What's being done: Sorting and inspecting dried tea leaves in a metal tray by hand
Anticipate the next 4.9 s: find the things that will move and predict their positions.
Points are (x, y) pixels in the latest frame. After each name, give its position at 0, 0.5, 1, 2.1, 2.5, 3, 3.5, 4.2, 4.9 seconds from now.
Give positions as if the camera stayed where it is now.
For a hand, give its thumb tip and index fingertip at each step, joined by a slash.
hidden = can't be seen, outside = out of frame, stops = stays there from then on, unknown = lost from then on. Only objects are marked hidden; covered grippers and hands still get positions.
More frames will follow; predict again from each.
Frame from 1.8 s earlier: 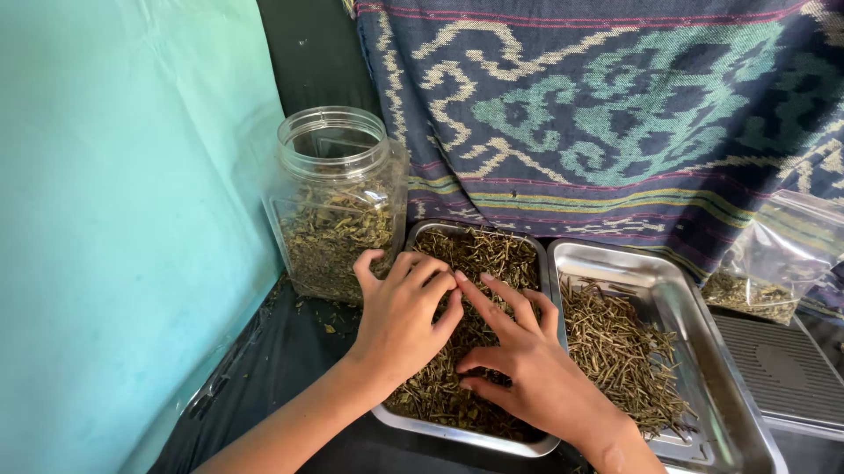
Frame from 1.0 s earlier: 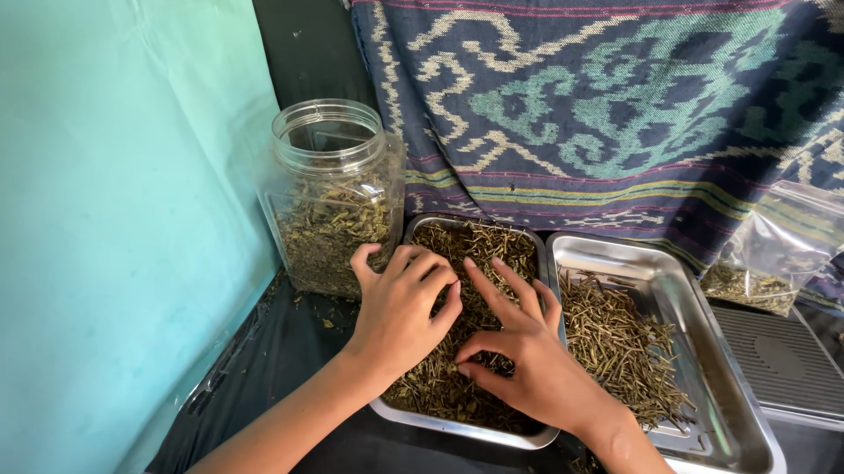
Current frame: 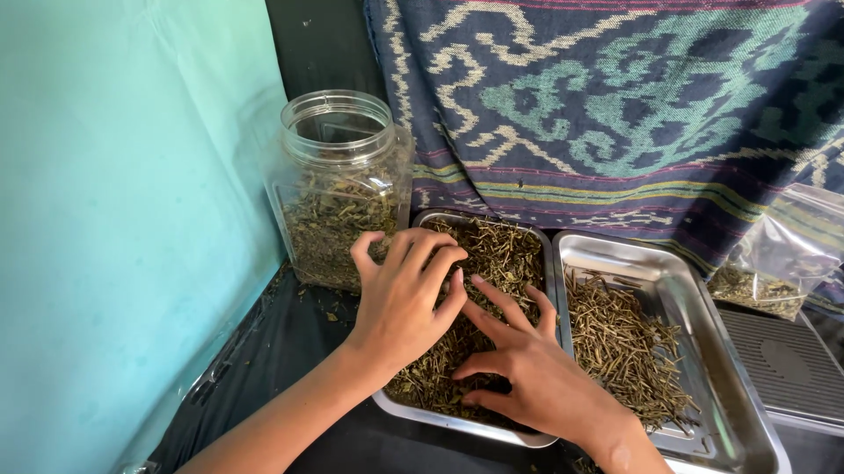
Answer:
small dried tea leaf: hidden (465, 379) (501, 309) (500, 302) (499, 300) (496, 304) (491, 305) hidden hidden
left hand: (459, 267)/(460, 256) (465, 276)/(465, 270) (497, 312)/(485, 313) (483, 292)/(475, 295) (496, 304)/(496, 302) (496, 302)/(495, 304) (490, 303)/(492, 301) (405, 162)/(411, 162) (461, 326)/(468, 293)
right hand: (465, 403)/(459, 385) (474, 384)/(480, 381) (506, 320)/(504, 310) (503, 321)/(498, 314) (504, 308)/(504, 298) (504, 314)/(493, 299) (492, 318)/(489, 302) (511, 299)/(501, 288) (551, 276)/(549, 276)

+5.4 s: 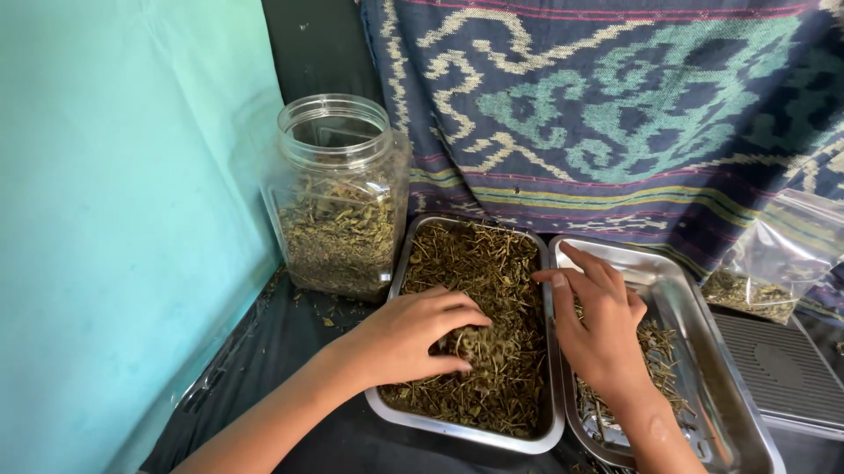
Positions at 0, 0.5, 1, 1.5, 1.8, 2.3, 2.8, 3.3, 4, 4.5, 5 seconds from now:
rolled green tea leaf: hidden hidden hidden (498, 316) (493, 318) (490, 316) (485, 307) (489, 319) (468, 270) hidden hidden
left hand: (468, 370)/(488, 322) (469, 315)/(466, 292) (464, 310)/(464, 298) (494, 342)/(503, 298) (483, 323)/(486, 310) (483, 324)/(484, 309) (482, 312)/(487, 298) (488, 324)/(501, 311) (458, 279)/(462, 265) (350, 111)/(351, 117) (474, 324)/(474, 326)
right hand: (559, 279)/(533, 277) (526, 290)/(524, 276) (524, 281)/(522, 275) (501, 323)/(491, 320) (500, 323)/(492, 325) (500, 319)/(493, 316) (492, 318)/(487, 300) (495, 332)/(492, 318) (530, 314)/(519, 297) (516, 320)/(504, 316) (528, 312)/(519, 307)

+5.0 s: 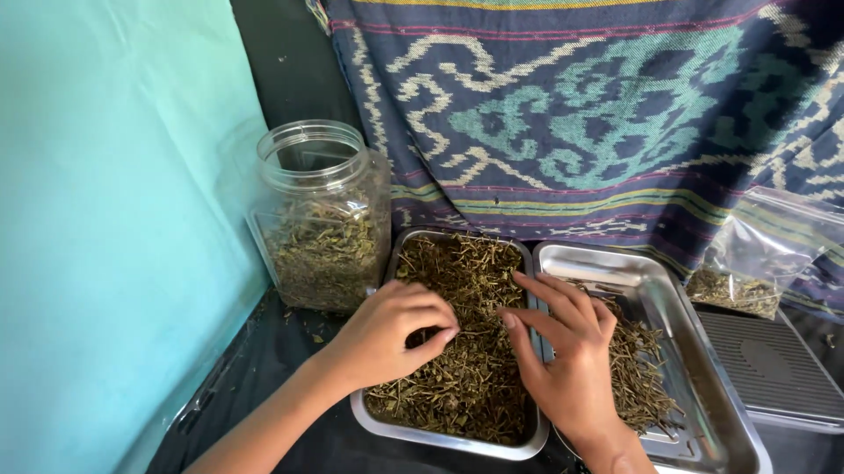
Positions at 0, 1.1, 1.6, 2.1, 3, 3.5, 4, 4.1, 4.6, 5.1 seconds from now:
left hand: (455, 333)/(457, 335) (464, 359)/(472, 346) (312, 117)/(292, 94) (469, 307)/(473, 295) (495, 366)/(481, 336) (486, 350)/(476, 335) (462, 319)/(456, 321) (461, 318)/(457, 318) (475, 334)/(472, 334) (479, 337)/(476, 333)
right hand: (506, 320)/(498, 315) (473, 355)/(475, 344) (476, 346)/(478, 339) (501, 333)/(502, 318) (496, 337)/(490, 329) (494, 337)/(489, 335) (490, 374)/(490, 371) (489, 374)/(491, 374) (494, 342)/(491, 338) (493, 341)/(492, 335)

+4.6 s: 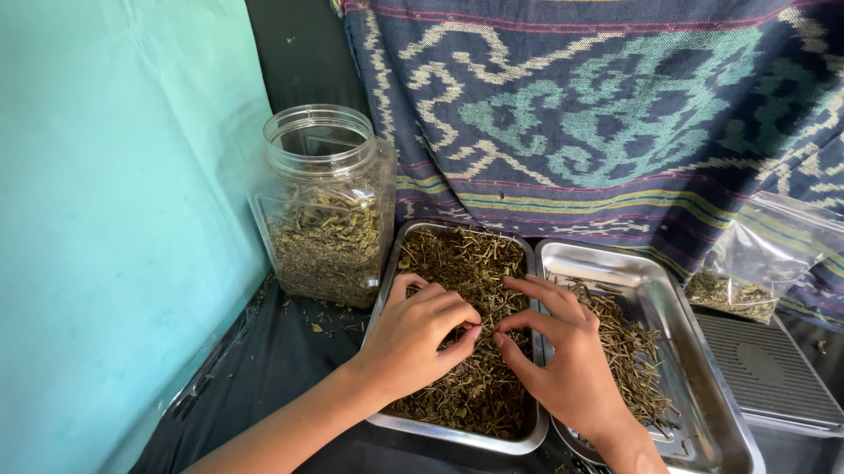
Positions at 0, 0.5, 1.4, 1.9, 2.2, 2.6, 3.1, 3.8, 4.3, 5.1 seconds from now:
left hand: (479, 329)/(476, 328) (483, 331)/(480, 327) (487, 331)/(483, 330) (474, 316)/(467, 316) (473, 315)/(467, 316) (489, 335)/(485, 333) (492, 334)/(480, 322) (468, 364)/(461, 355) (480, 351)/(469, 343) (456, 305)/(454, 300)
right hand: (499, 336)/(496, 332) (497, 336)/(496, 330) (500, 329)/(502, 322) (509, 330)/(510, 326) (565, 303)/(570, 300) (501, 337)/(498, 333) (519, 334)/(513, 327) (508, 336)/(505, 323) (492, 354)/(490, 338) (526, 325)/(524, 310)

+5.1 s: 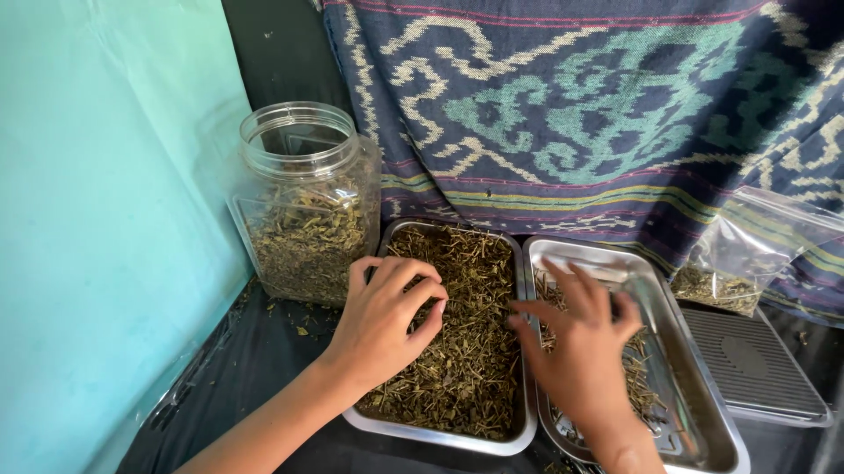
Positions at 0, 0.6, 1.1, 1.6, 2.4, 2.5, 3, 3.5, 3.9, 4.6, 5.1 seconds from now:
left hand: (443, 305)/(441, 300) (434, 303)/(411, 338) (450, 398)/(471, 328) (465, 329)/(466, 309) (459, 334)/(458, 321) (464, 343)/(457, 329) (445, 323)/(441, 313) (469, 337)/(467, 326) (460, 329)/(455, 321) (462, 334)/(457, 324) (469, 352)/(464, 341)
right hand: (514, 324)/(511, 309) (488, 344)/(484, 327) (492, 341)/(489, 324) (495, 340)/(488, 330) (486, 355)/(482, 352) (491, 349)/(492, 348) (528, 319)/(526, 314) (480, 344)/(479, 326) (524, 314)/(526, 310) (564, 300)/(567, 294) (535, 312)/(528, 300)

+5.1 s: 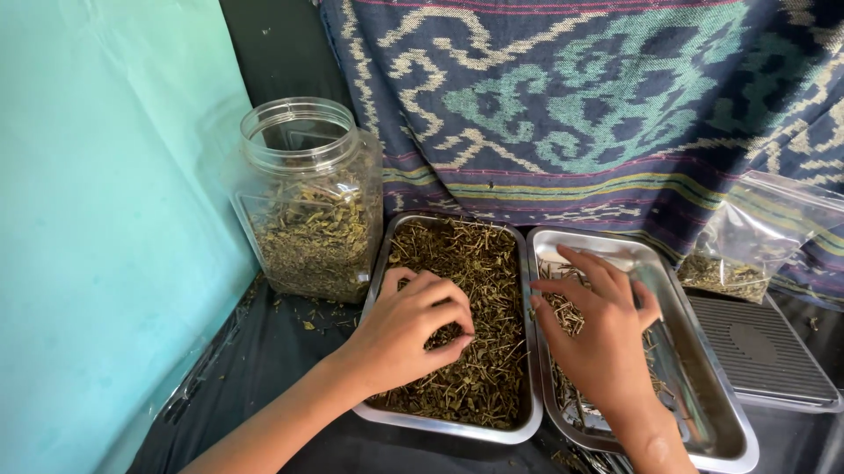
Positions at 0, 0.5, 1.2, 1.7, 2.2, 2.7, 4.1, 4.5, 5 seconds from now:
small yellow-green tea leaf: hidden hidden hidden hidden (449, 386) (474, 319) hidden hidden hidden
left hand: (472, 343)/(467, 332) (447, 305)/(438, 305) (451, 300)/(452, 292) (449, 300)/(450, 293) (451, 301)/(452, 294) (473, 312)/(470, 301) (308, 159)/(316, 162) (442, 285)/(442, 282) (425, 325)/(415, 322)
right hand: (538, 302)/(531, 291) (476, 368)/(476, 362) (472, 368)/(470, 363) (462, 387)/(462, 386) (460, 388)/(461, 386) (484, 325)/(481, 315) (478, 329)/(479, 325) (465, 355)/(471, 350) (474, 340)/(470, 335)

